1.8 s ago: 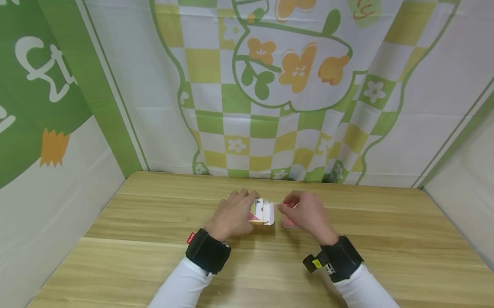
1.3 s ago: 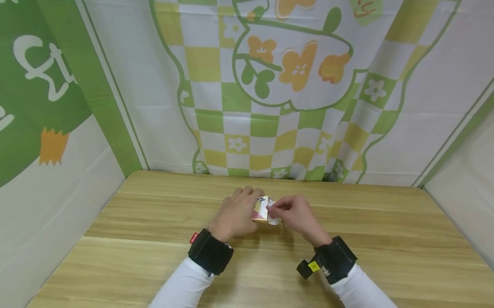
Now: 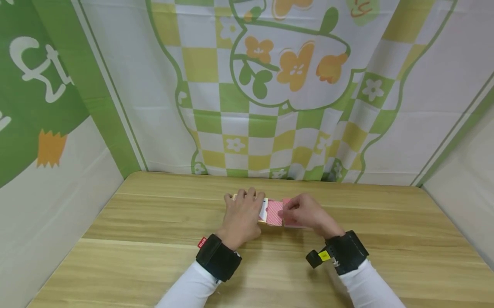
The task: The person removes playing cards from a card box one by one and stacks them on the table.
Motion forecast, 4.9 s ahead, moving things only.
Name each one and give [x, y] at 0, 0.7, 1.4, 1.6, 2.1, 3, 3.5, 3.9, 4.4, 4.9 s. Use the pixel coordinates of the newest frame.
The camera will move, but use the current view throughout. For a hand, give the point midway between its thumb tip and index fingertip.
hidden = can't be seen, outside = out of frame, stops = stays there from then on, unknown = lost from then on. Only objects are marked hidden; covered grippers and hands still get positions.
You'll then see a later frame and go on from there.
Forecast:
pink-backed playing card: [275, 212] [276, 213] [274, 215] [273, 216] [273, 217] [275, 217] [283, 217] [288, 211] stops
right hand: [274, 213] [266, 213] [261, 219] [260, 219] [262, 219] [269, 219] [276, 219] [281, 214] stops

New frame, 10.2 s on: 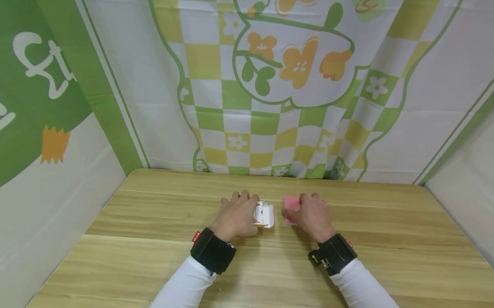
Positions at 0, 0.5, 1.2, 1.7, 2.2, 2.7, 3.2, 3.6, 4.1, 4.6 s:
right hand: [285, 208] [285, 208] [285, 208] [285, 200] [266, 205] [262, 212] [264, 213] [266, 215] [271, 215] [276, 207]

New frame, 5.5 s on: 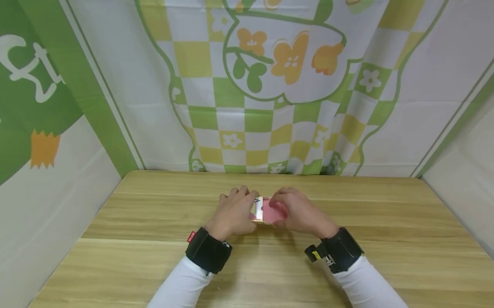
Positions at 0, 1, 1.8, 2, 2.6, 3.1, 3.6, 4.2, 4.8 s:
pink-backed playing card: [274, 211] [282, 209] [292, 194] [291, 195] [289, 197] stops
right hand: [265, 214] [278, 211] [284, 197] [286, 197] [284, 201] [283, 202] [284, 204] stops

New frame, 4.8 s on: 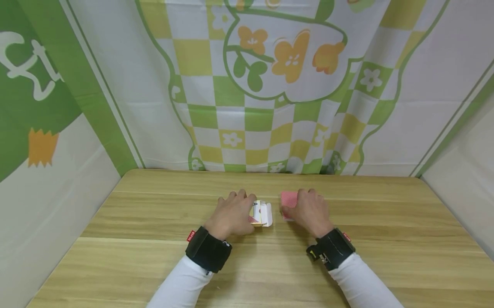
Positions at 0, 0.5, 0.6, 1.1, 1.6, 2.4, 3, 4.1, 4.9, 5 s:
right hand: [284, 206] [283, 205] [283, 205] [273, 200] [260, 207] [259, 214] [268, 214] [264, 213] stops

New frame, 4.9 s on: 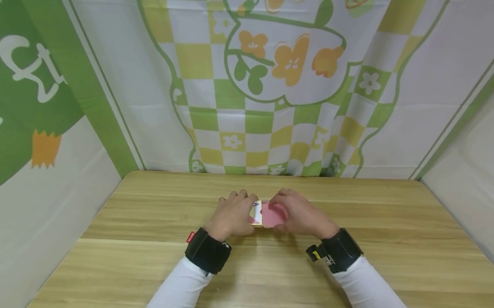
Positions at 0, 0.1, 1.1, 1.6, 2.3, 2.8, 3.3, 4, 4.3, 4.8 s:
pink-backed playing card: [272, 215] [273, 215] [273, 217] [273, 218] [280, 214] [290, 206] [292, 195] [292, 200] stops
right hand: [264, 217] [265, 218] [266, 220] [266, 220] [275, 216] [286, 209] [288, 200] stops

